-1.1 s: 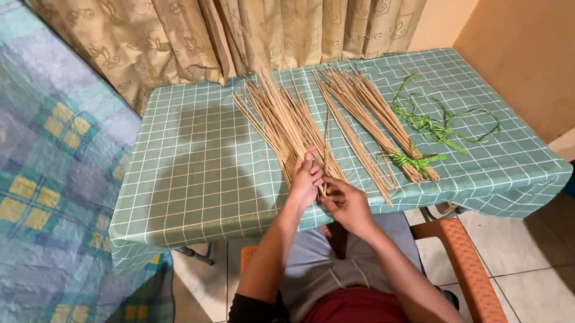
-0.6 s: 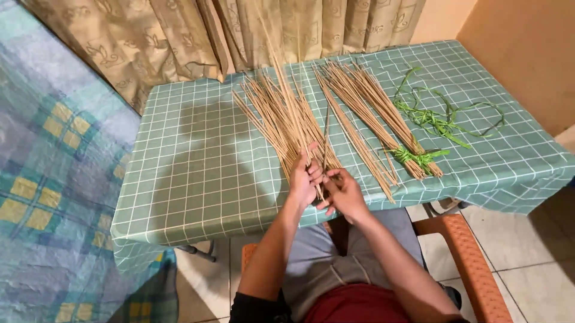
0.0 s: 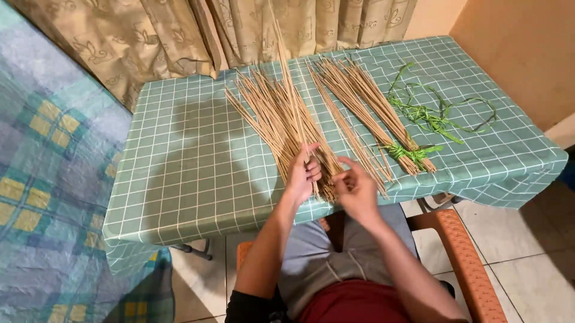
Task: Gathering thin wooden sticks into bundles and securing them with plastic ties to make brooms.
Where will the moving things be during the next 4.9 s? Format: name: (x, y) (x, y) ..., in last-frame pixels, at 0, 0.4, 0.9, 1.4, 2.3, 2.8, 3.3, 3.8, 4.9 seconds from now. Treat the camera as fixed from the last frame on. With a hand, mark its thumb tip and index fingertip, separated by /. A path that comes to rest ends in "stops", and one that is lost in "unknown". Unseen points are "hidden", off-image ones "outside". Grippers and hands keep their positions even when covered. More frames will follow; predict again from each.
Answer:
bunch of thin wooden sticks: (296, 117) (290, 127) (292, 121) (291, 117) (298, 112) (295, 119) (297, 128) (300, 130) (291, 116)
small handful of thin wooden sticks: (348, 135) (348, 135) (348, 135) (347, 135) (354, 113) (314, 129) hidden hidden hidden
left hand: (302, 144)/(320, 145) (301, 146)/(312, 155) (290, 144)/(314, 154) (299, 146)/(314, 156) (315, 147)/(320, 159) (315, 145)/(318, 149) (309, 147)/(319, 154) (312, 146)/(318, 157) (290, 147)/(313, 157)
right hand: (338, 181)/(338, 159) (321, 205)/(327, 194) (316, 204)/(321, 191) (371, 187)/(377, 184) (384, 173)/(385, 174) (355, 178)/(355, 179) (333, 195)/(333, 194) (316, 216)/(324, 196) (321, 200)/(324, 185)

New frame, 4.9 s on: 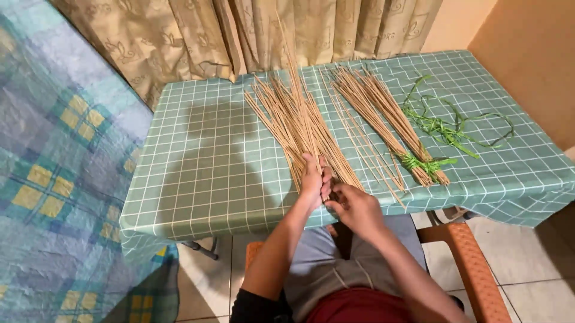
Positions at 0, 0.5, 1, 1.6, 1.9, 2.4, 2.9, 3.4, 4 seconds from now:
bunch of thin wooden sticks: (305, 121) (307, 118) (316, 113) (308, 123) (313, 114) (317, 118) (318, 115) (318, 117) (311, 121)
left hand: (303, 151)/(325, 162) (301, 154)/(327, 162) (314, 150)/(333, 160) (323, 150)/(330, 163) (328, 153)/(333, 161) (310, 147)/(330, 159) (313, 150)/(331, 162) (320, 151)/(330, 165) (327, 149)/(329, 164)
right hand: (330, 205)/(335, 191) (398, 202)/(396, 198) (363, 201)/(362, 193) (327, 197)/(330, 183) (330, 192)/(333, 176) (327, 192)/(331, 173) (358, 182)/(366, 183) (382, 174)/(384, 168) (330, 217)/(334, 202)

